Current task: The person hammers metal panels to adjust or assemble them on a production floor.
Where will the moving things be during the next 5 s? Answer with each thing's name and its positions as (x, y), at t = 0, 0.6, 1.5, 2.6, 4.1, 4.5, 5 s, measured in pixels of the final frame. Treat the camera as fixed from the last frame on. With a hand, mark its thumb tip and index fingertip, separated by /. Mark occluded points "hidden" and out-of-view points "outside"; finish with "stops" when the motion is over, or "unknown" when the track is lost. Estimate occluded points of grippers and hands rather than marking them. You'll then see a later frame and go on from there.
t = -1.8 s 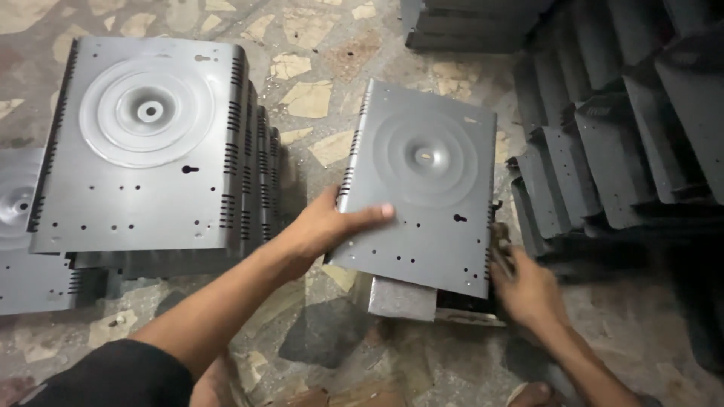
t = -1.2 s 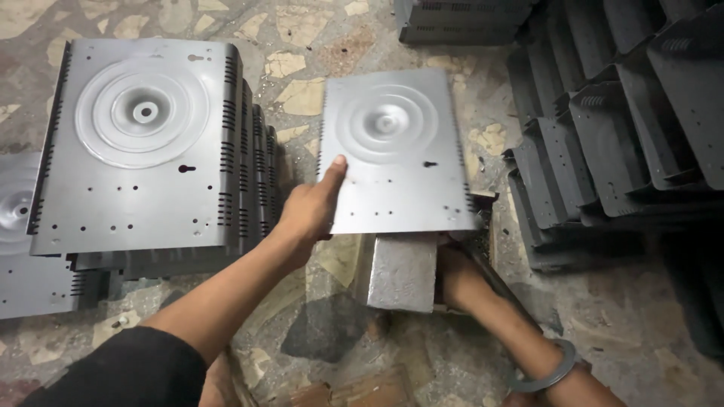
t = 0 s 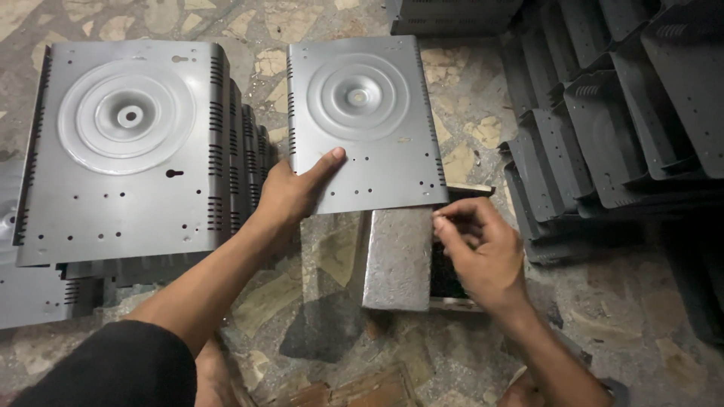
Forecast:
gray metal panel: (364, 127) (363, 127) (377, 135) (373, 134) (376, 145) (385, 148) (381, 139)
left hand: (340, 154)/(327, 166) (340, 154)/(329, 170) (336, 156)/(327, 167) (339, 155)/(321, 164) (343, 164)/(323, 172) (352, 168)/(324, 174) (347, 160)/(322, 168)
right hand: (440, 223)/(445, 215) (436, 231)/(435, 211) (461, 213)/(452, 213) (454, 218)/(447, 215) (503, 324)/(517, 329) (546, 376)/(547, 389) (548, 371)/(534, 386)

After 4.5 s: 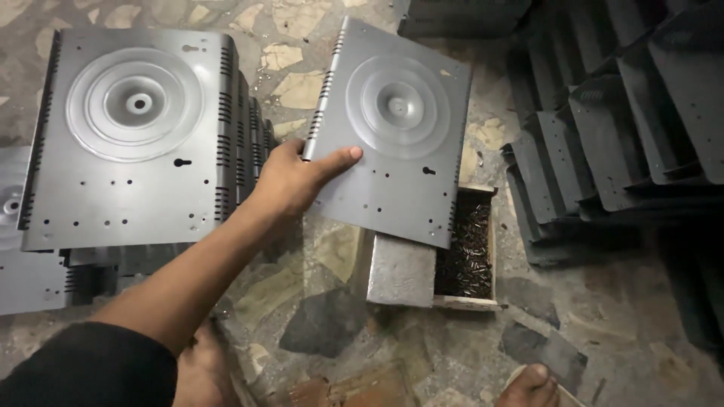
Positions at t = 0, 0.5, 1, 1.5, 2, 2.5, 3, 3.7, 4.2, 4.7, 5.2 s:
gray metal panel: (389, 133) (386, 124) (382, 127) (378, 119) (383, 123) (386, 127) (314, 50) (96, 110) (110, 110) stops
hammer: hidden hidden hidden (631, 249) (536, 266) (529, 274) (512, 294) stops
left hand: (355, 154)/(326, 161) (351, 146)/(325, 155) (349, 145)/(332, 155) (345, 141)/(323, 152) (345, 145)/(329, 152) (342, 162)/(331, 152) (218, 39)/(267, 47) (198, 137)/(179, 117) (341, 119)/(319, 60) (428, 202)/(434, 176) (415, 200)/(422, 188)
right hand: (542, 371)/(542, 383) (543, 366)/(529, 381) (501, 310)/(514, 318) (568, 332)/(580, 331) (519, 290)/(525, 292) (459, 235)/(465, 217) (508, 139)/(498, 105) (444, 259)/(447, 248) (429, 263)/(427, 261) (460, 200)/(448, 192) (436, 200)/(417, 200)

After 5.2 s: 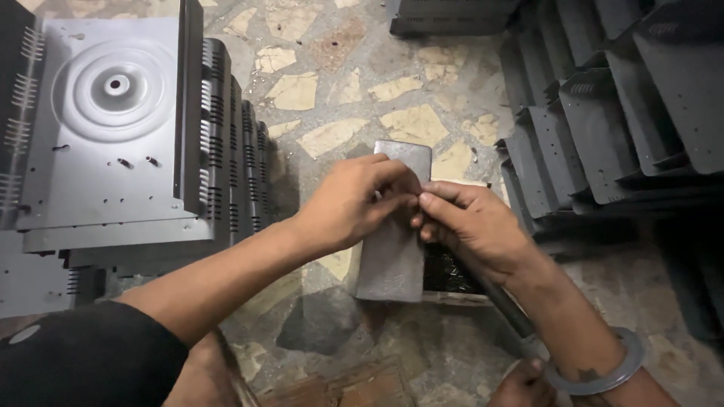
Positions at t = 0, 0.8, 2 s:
left hand: (406, 200)/(413, 189) (391, 208)/(388, 198) (406, 213)/(392, 172)
right hand: (428, 200)/(410, 201) (417, 210)/(416, 200) (540, 164)/(554, 150)

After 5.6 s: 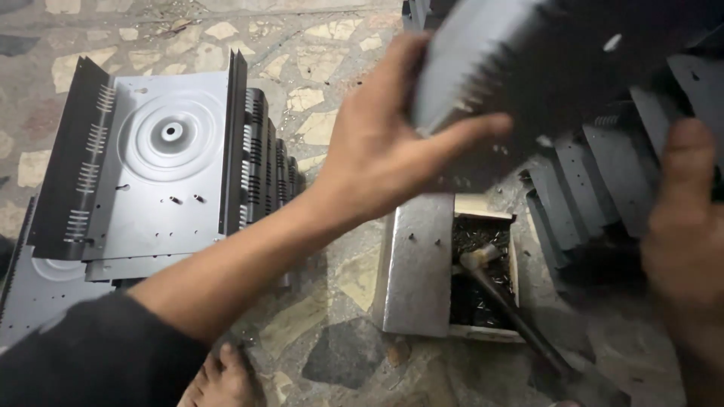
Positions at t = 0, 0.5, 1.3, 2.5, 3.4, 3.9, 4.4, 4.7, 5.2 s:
gray metal panel: (554, 74) (448, 196) (448, 200) stops
hammer: (511, 311) (511, 311) (511, 311) (511, 311) (511, 311) (511, 311) (533, 345) (540, 357) (550, 270)
left hand: (492, 135)/(455, 64) (400, 210)/(384, 230) (404, 212)/(386, 238) (402, 213)/(384, 235) (401, 212)/(386, 234) (400, 212)/(385, 235) (398, 211)/(381, 239) (395, 209)/(380, 241) (391, 209)/(376, 240)

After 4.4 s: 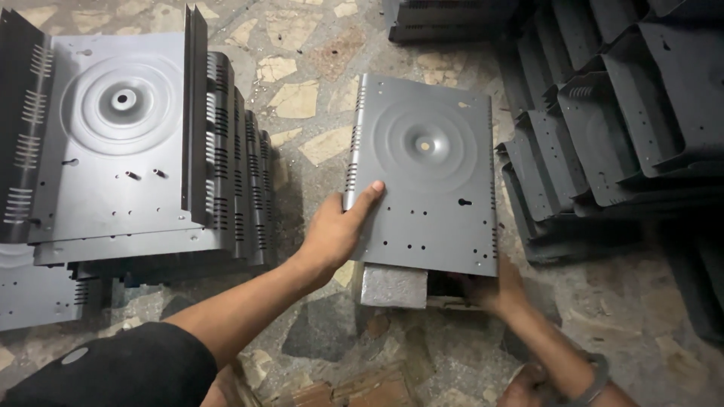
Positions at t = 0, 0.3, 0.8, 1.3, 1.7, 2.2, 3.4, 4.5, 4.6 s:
hammer: (514, 320) (517, 325) (549, 234) (471, 269) (471, 274) (630, 208) hidden (626, 154) (408, 275)
right hand: (463, 266)/(471, 248) (490, 263)/(487, 256) (516, 266)/(510, 264) (450, 281)/(453, 279) (460, 299)/(453, 287) (547, 281)/(555, 283) (495, 288)/(501, 270) (509, 310)/(511, 326) (469, 290)/(485, 299)

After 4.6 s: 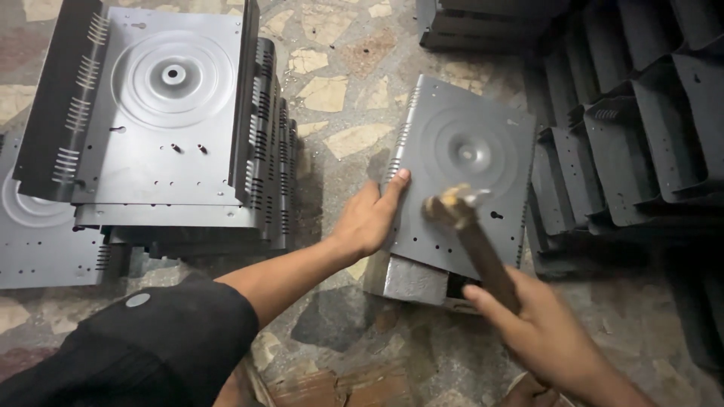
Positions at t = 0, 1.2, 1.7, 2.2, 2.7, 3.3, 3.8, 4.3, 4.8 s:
gray metal panel: (462, 181) (410, 161) (409, 158) (411, 160) (405, 140) (405, 121) (404, 122) (409, 133) (416, 127)
hammer: (484, 258) (534, 259) (504, 246) (525, 260) (525, 260) hidden hidden hidden hidden
left hand: (402, 174)/(378, 202) (358, 154)/(351, 190) (359, 156)/(349, 189) (382, 184)/(361, 181) (370, 155)/(350, 171) (373, 137)/(346, 153) (372, 139)/(348, 156) (379, 149)/(363, 177) (386, 156)/(355, 146)
right hand: (489, 291)/(502, 302) (506, 270)/(523, 267) (468, 282)/(472, 266) (454, 282)/(446, 271) (473, 251)/(477, 240) (455, 230)/(456, 217) (457, 229)/(462, 218) (493, 201)/(471, 195) (477, 223)/(466, 215)

